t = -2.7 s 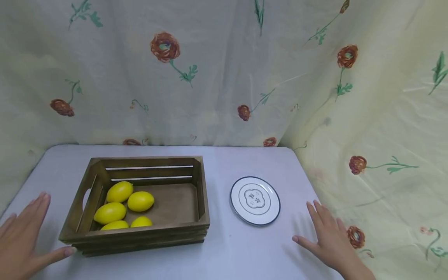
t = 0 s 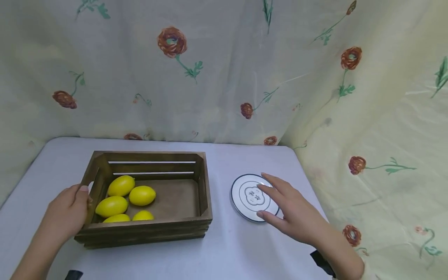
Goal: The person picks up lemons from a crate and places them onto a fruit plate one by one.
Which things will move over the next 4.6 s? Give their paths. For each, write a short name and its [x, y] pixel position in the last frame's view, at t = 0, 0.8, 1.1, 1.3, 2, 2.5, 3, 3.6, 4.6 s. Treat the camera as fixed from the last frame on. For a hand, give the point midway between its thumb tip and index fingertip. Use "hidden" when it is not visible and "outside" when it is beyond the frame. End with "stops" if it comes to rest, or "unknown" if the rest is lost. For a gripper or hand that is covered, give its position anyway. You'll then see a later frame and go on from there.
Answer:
right hand: [261, 196] [227, 182] [222, 180] [216, 176] [197, 172] [182, 166] [166, 170] [158, 180] [148, 182]

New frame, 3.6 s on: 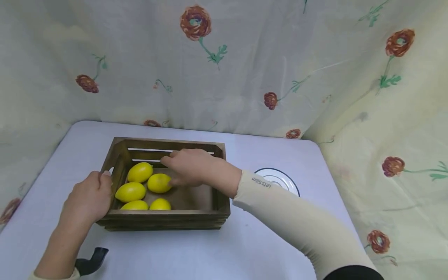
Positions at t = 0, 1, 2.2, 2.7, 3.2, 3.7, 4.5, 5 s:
yellow lemon: [160, 183] [160, 183] [159, 184] [162, 188] [163, 188] [165, 190] [164, 188] [159, 189]
right hand: [176, 170] [166, 171] [167, 183] [169, 184] [170, 185] [174, 186] [172, 183] [167, 186]

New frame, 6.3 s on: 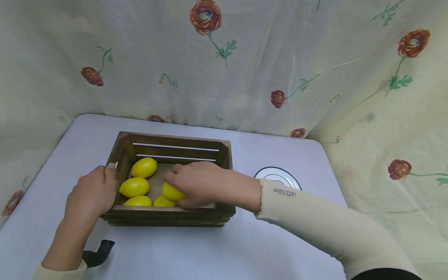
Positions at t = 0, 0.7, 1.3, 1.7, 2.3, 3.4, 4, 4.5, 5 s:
yellow lemon: [174, 191] [183, 195] [208, 200] [224, 207] [251, 214] [280, 204] [291, 194] [291, 194] [289, 197]
right hand: [182, 188] [189, 193] [211, 198] [224, 205] [250, 210] [280, 199] [290, 190] stops

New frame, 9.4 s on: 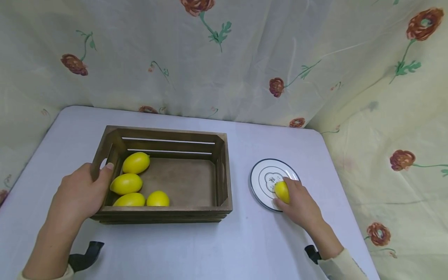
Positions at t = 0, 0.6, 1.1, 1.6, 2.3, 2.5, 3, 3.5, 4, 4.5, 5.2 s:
right hand: [282, 187] [281, 186] [281, 185] [278, 180] [268, 175] [264, 173] [249, 176] [234, 174] [218, 176] [199, 166] [168, 152]

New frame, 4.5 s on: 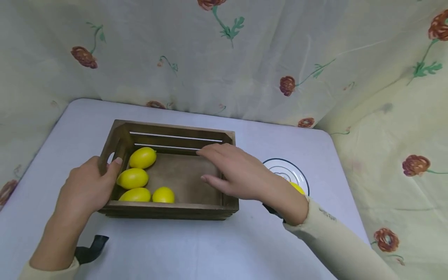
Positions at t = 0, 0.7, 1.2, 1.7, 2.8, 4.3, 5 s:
yellow lemon: [143, 158] [143, 158] [143, 158] [143, 158] [144, 159] [158, 171] [154, 166]
left hand: [125, 166] [125, 167] [126, 166] [122, 165] [125, 147] stops
right hand: [207, 164] [176, 150] [163, 159] [162, 159] [160, 158] [170, 170] [166, 166]

